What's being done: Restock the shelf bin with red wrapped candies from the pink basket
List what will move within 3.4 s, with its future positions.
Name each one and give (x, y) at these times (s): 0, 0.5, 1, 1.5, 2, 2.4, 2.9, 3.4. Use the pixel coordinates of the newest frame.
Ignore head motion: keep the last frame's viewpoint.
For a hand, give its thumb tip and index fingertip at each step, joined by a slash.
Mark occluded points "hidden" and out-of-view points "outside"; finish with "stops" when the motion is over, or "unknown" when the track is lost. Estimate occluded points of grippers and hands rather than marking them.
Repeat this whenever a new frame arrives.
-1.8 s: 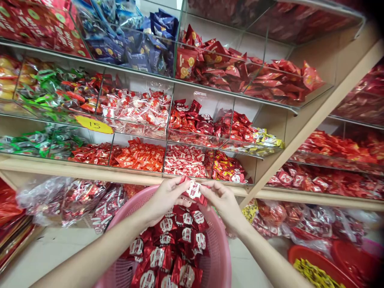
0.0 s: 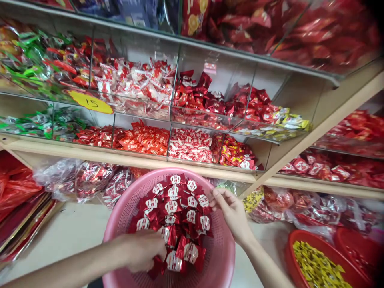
red wrapped candy with white label: hidden hidden hidden (188, 186) (185, 186) (185, 190) (188, 194) (179, 211)
right hand: (214, 193)/(211, 195) (232, 94)/(227, 98) (243, 80)/(234, 77) (205, 201)/(189, 194) (192, 192)/(193, 198) (196, 196)/(199, 204) (197, 195)/(201, 200) (189, 208)/(194, 215)

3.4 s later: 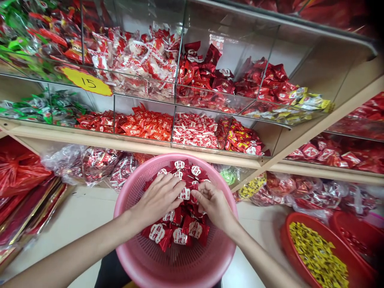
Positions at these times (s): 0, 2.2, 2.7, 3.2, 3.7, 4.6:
red wrapped candy with white label: hidden hidden (215, 104) (195, 154) (195, 162) (186, 182)
right hand: (194, 191)/(200, 197) (224, 87)/(224, 85) (222, 108)/(218, 102) (206, 170)/(195, 160) (206, 159)/(201, 162) (189, 187)/(190, 180)

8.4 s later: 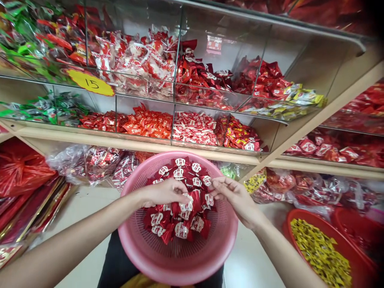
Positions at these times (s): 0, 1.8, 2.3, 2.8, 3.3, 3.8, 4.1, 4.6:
red wrapped candy with white label: hidden hidden hidden (234, 110) (200, 176) (186, 221) (183, 211) hidden
left hand: (193, 201)/(190, 203) (221, 72)/(225, 77) (229, 62)/(225, 69) (226, 95)/(223, 101) (194, 173)/(191, 170) (180, 213)/(179, 220) (172, 224)/(173, 232) unknown

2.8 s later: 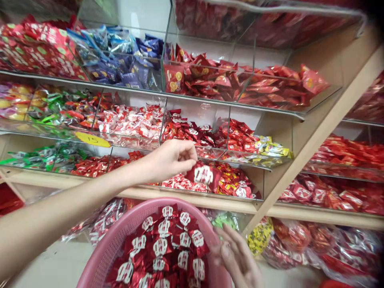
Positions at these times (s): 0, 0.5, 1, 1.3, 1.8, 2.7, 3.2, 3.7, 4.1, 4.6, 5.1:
red wrapped candy with white label: (203, 175) (180, 242) outside outside hidden hidden hidden hidden hidden hidden hidden
red wrapped candy with white label: hidden hidden hidden hidden hidden (193, 130) (179, 143) (151, 216) (150, 243) (152, 243) (159, 239)
left hand: (195, 162)/(194, 167) (172, 240)/(171, 233) outside outside unknown

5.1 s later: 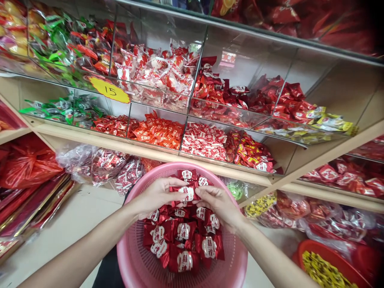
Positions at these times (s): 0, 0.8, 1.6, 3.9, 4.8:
red wrapped candy with white label: (187, 194) (195, 198) (201, 216) hidden hidden
left hand: (188, 196)/(191, 185) (196, 199)/(199, 190) (202, 226)/(206, 210) (246, 88)/(241, 94) (201, 146)/(214, 139)
right hand: (197, 191)/(193, 191) (216, 192)/(208, 187) (285, 255)/(279, 254) unknown

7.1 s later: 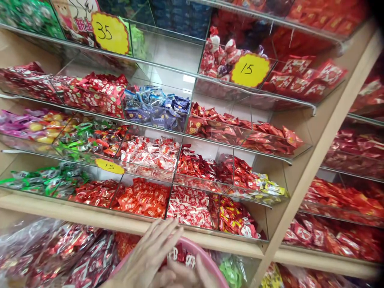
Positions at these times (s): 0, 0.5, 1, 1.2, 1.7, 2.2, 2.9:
red wrapped candy with white label: hidden hidden (204, 161) (211, 161) (177, 236) (177, 268) outside

